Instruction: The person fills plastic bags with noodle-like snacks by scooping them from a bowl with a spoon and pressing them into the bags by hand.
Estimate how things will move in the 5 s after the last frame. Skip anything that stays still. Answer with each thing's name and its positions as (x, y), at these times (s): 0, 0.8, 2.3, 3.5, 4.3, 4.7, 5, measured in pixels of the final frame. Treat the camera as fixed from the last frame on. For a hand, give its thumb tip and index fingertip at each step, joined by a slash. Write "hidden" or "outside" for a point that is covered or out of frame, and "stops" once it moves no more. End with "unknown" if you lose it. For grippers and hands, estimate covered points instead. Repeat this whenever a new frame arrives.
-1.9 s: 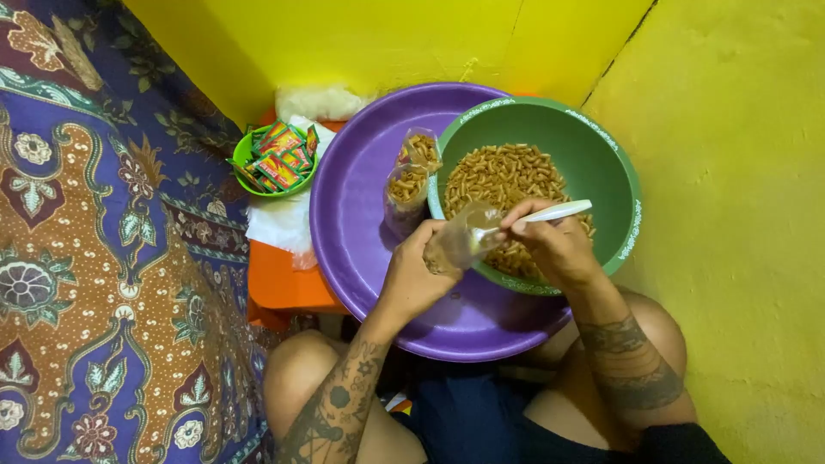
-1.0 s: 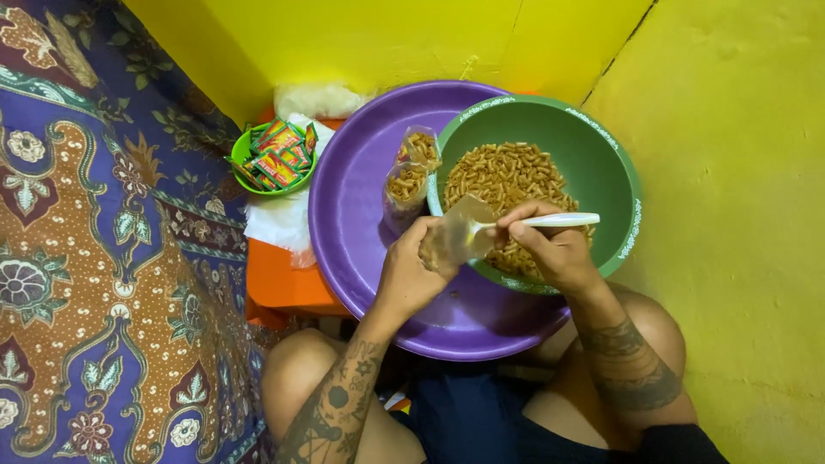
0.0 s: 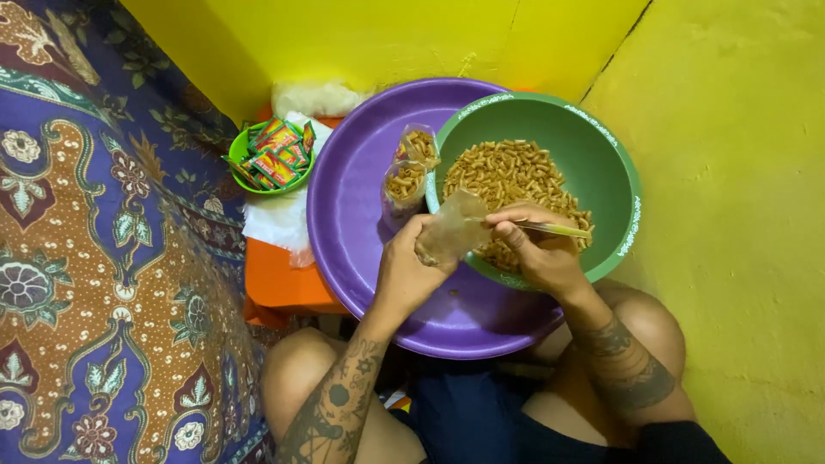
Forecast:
clear plastic bag partly filled with snacks: (450, 232) (445, 234) (458, 257) (458, 235) (461, 256) (330, 190) (315, 187)
metal spoon: (516, 224) (504, 230) (513, 234) (524, 209) (556, 204) (574, 170) (578, 179)
left hand: (455, 258)/(443, 222) (462, 257)/(443, 225) (465, 306)/(471, 257) (459, 282)/(452, 243) (450, 305)/(456, 256) (379, 223)/(341, 202) (366, 212)/(326, 197)
right hand: (495, 226)/(487, 220) (482, 232)/(472, 228) (482, 243)/(481, 236) (491, 233)/(496, 229) (541, 181)/(520, 171) (585, 164)/(567, 168) (579, 174)/(574, 175)

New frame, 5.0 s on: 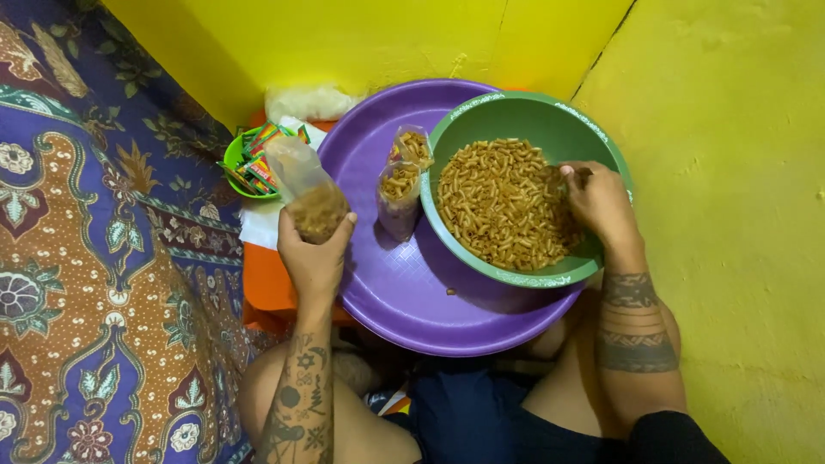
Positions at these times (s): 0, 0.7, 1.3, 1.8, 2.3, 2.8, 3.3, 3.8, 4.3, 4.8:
clear plastic bag partly filled with snacks: (307, 191) (377, 200) (431, 219) (441, 226) (436, 234) (434, 231) (440, 235) (442, 238) (433, 234) (432, 229)
metal spoon: (567, 178) (559, 174) (569, 166) (526, 175) (478, 218) (472, 231) (477, 230) (482, 217) (484, 223) (494, 216)
left hand: (358, 215)/(318, 201) (421, 223)/(381, 206) (431, 258)/(412, 219) (432, 262)/(421, 227) (440, 262)/(421, 227) (446, 260)/(420, 217) (446, 262)/(430, 224) (448, 267)/(429, 224) (442, 257)/(428, 228) (436, 249)/(420, 222)
right hand: (568, 173)/(563, 174) (564, 163)/(550, 179) (578, 153)/(555, 167) (527, 157)/(504, 178) (468, 214)/(458, 213) (450, 231)/(446, 228) (462, 230)/(460, 226) (471, 220)/(463, 216) (470, 227)/(470, 219) (489, 212)/(476, 208)

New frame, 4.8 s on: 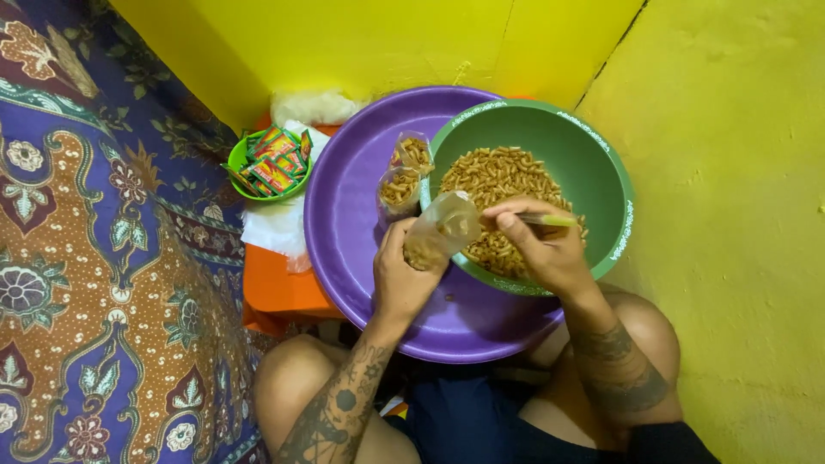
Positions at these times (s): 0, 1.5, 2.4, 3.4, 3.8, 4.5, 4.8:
clear plastic bag partly filled with snacks: (440, 232) (442, 239) (445, 238) (441, 237) (445, 237) (423, 228) (412, 224)
metal spoon: (504, 220) (484, 231) (501, 223) (487, 230) (503, 223) (553, 176) (527, 191)
right hand: (500, 217)/(487, 213) (475, 233)/(466, 232) (493, 224)/(484, 221) (475, 234)/(470, 231) (487, 223)/(482, 219) (563, 165)/(549, 170) (532, 185)/(528, 208)

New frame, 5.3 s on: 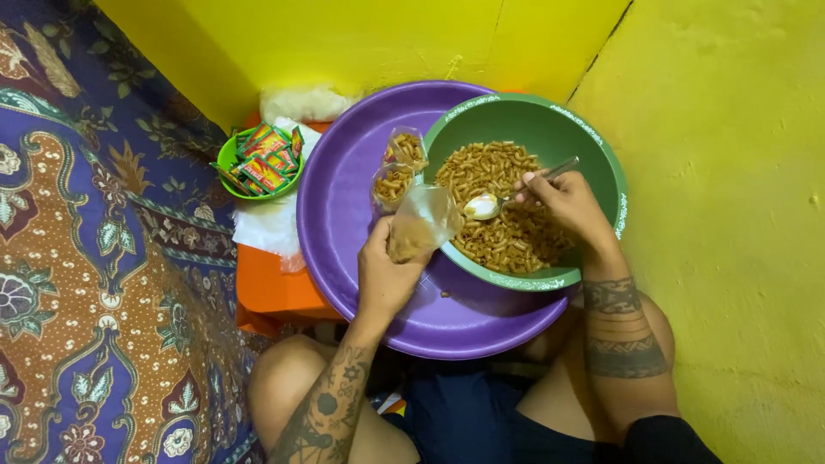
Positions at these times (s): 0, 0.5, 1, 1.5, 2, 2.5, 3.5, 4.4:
clear plastic bag partly filled with snacks: (421, 226) (423, 226) (427, 231) (435, 233) (439, 239) (436, 243) stops
metal spoon: (521, 189) (531, 182) (530, 187) (501, 222) (495, 225) (477, 238) (479, 238) (484, 246)
right hand: (523, 177)/(515, 190) (539, 164)/(527, 177) (538, 170)/(522, 185) (489, 225)/(478, 218) (489, 227)/(476, 225) (462, 244)/(459, 237) (465, 238)/(461, 231) (466, 249)/(460, 248)

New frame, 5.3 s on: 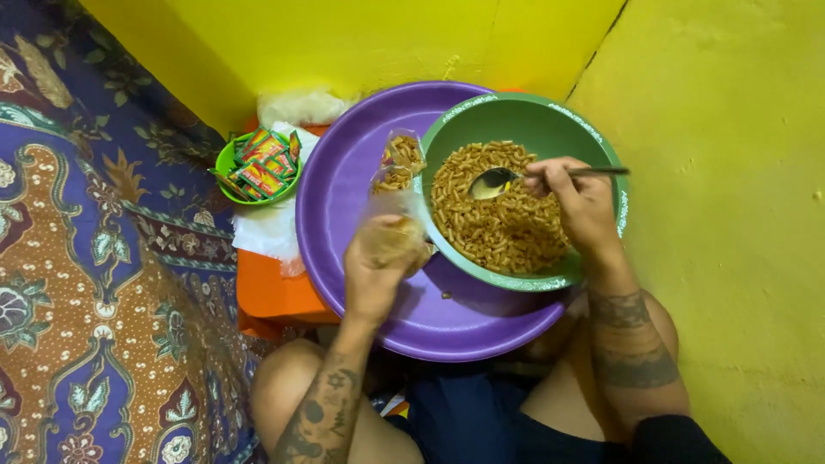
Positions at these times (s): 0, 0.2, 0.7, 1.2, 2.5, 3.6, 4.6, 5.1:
clear plastic bag partly filled with snacks: (397, 232) (384, 233) (403, 234) (408, 232) (428, 240) stops
metal spoon: (544, 174) (521, 184) (510, 188) (516, 191) (492, 234) (485, 232) (492, 231) (481, 235)
left hand: (429, 250)/(404, 220) (390, 233)/(394, 213) (434, 250)/(398, 212) (434, 247)/(405, 228) (440, 259)/(425, 233) stops
right hand: (548, 163)/(528, 167) (524, 180)/(517, 193) (509, 184)/(507, 194) (513, 184)/(504, 205) (473, 233)/(468, 231) (471, 234)/(464, 237) (475, 232)/(465, 230) (466, 237)/(456, 235)

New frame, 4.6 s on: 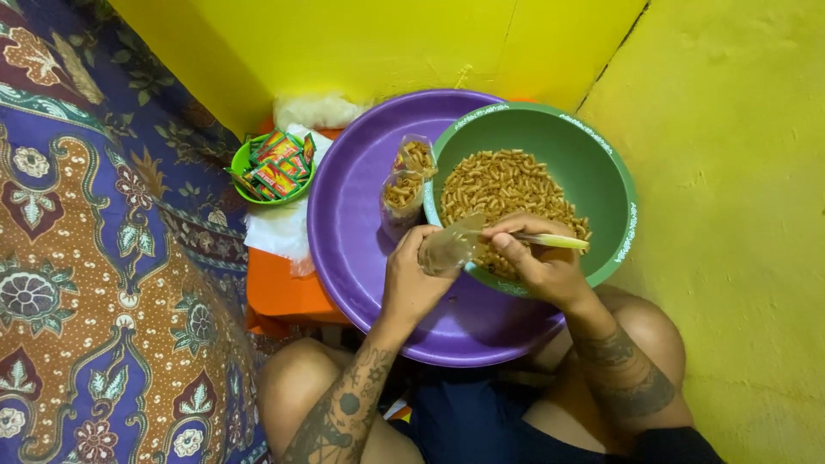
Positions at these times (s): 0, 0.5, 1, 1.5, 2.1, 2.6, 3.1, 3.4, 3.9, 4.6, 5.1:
metal spoon: (511, 237) (500, 241) (495, 242) (490, 247) (491, 258) (498, 249) (493, 251) (503, 246) (511, 245) (535, 193) (535, 194)
left hand: (460, 262)/(446, 236) (459, 262)/(444, 235) (458, 264)/(443, 234) (456, 265)/(443, 234) (464, 268)/(445, 234) (458, 268)/(443, 235) (458, 272)/(446, 235) (459, 269)/(445, 235) (470, 285)/(447, 233) (458, 268)/(435, 229) (461, 266)/(435, 227)
right hand: (494, 238)/(484, 236) (484, 243)/(475, 240) (478, 245)/(471, 246) (472, 250)/(464, 250) (473, 263)/(466, 265) (480, 251)/(470, 247) (471, 254)/(461, 255) (481, 249)/(472, 249) (485, 248)/(480, 251) (531, 193)/(533, 202) (525, 193)/(518, 210)

